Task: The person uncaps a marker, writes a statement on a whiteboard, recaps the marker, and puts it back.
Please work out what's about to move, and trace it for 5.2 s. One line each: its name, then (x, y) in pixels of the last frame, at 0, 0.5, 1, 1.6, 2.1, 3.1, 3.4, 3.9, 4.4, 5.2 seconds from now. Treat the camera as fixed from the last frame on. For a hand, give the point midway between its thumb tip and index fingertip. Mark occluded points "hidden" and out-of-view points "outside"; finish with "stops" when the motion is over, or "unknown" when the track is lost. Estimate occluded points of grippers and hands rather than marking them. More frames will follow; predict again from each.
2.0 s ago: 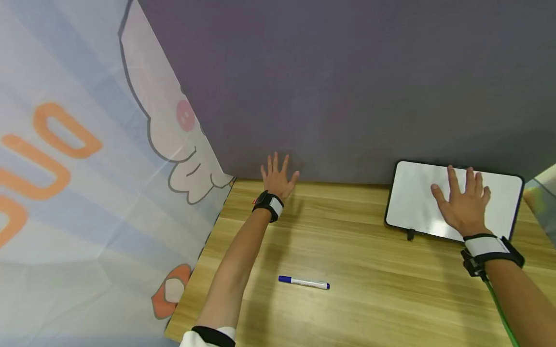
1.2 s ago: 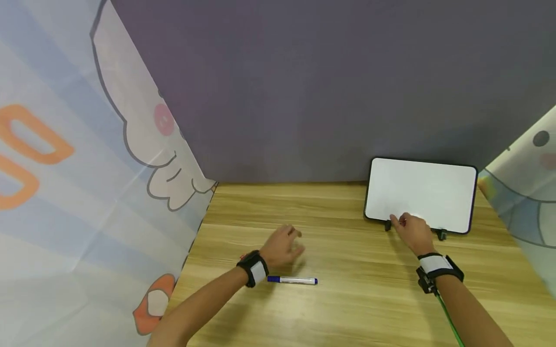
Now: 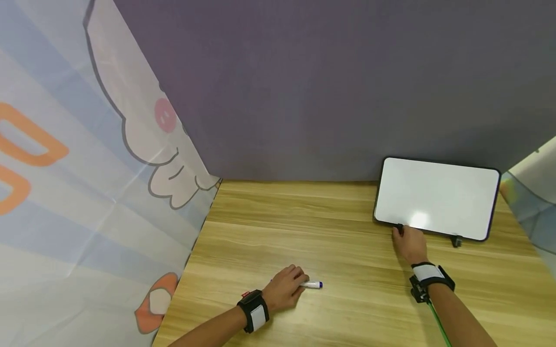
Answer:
small black-framed whiteboard: (437, 199) (438, 198) (424, 200) (397, 201) (380, 204) (355, 208) (352, 209) stops
white marker with blue end: (304, 284) (312, 284) (320, 287) (327, 291) (335, 290) (329, 282) (322, 281) (324, 278) (344, 265) (361, 258)
left hand: (308, 292) (316, 290) (324, 295) (330, 299) (339, 297) (333, 288) (326, 288) (326, 284) (341, 271) (359, 265)
right hand: (404, 239) (403, 239) (393, 242) (369, 245) (353, 249) (328, 255) (323, 255) (333, 248) (344, 257) (365, 262)

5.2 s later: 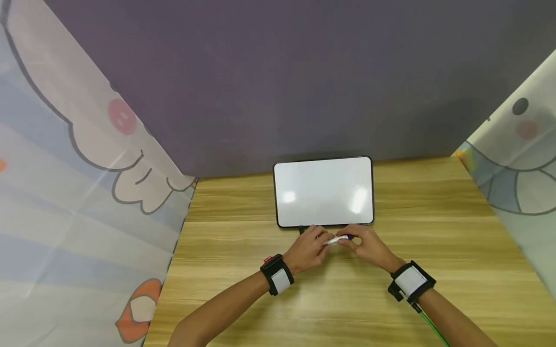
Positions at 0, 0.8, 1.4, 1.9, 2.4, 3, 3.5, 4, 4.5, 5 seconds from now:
white marker with blue end: (334, 240) (347, 236) (345, 235) (335, 234) (329, 236) (324, 238) (340, 229) (333, 232) stops
blue marker cap: hidden (324, 243) (327, 238) (325, 235) (324, 235) (319, 237) (304, 231) (311, 232) (289, 224) (259, 222)
left hand: (334, 246) (330, 248) (331, 243) (330, 240) (325, 243) (318, 246) (305, 239) (313, 239) (288, 229) (259, 225)
right hand: (339, 243) (361, 237) (342, 241) (331, 241) (330, 244) (325, 248) (335, 236) (329, 238) stops

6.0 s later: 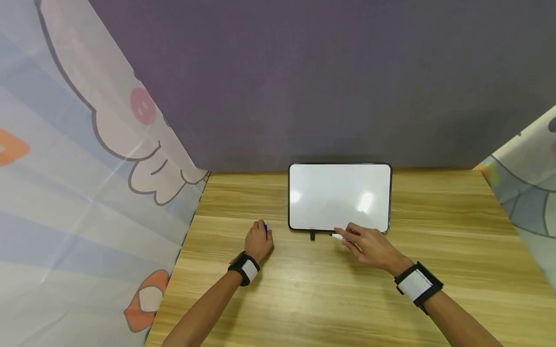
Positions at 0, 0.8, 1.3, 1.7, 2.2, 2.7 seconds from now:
white marker with blue end: (342, 237) (340, 238) (340, 238) (341, 239) (343, 231) (344, 225)
left hand: (265, 231) (298, 229) (335, 242) (336, 243) (331, 239) (331, 235)
right hand: (341, 241) (340, 243) (337, 242) (336, 243) (338, 225) (335, 222)

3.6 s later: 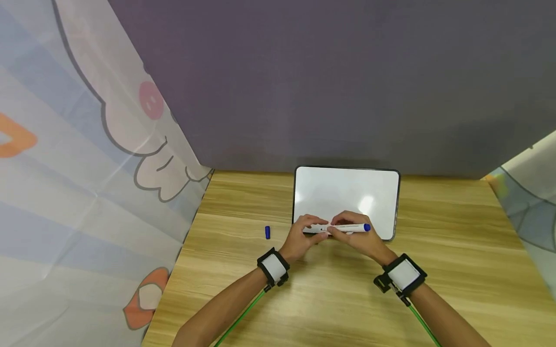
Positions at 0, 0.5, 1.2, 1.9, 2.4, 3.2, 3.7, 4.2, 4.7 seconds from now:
white marker with blue end: (338, 228) (341, 214) (319, 200) (315, 198) (314, 198) (317, 203) stops
left hand: (328, 231) (291, 209) stops
right hand: (331, 231) (328, 211) (308, 197) (304, 194) (303, 195) (304, 200) stops

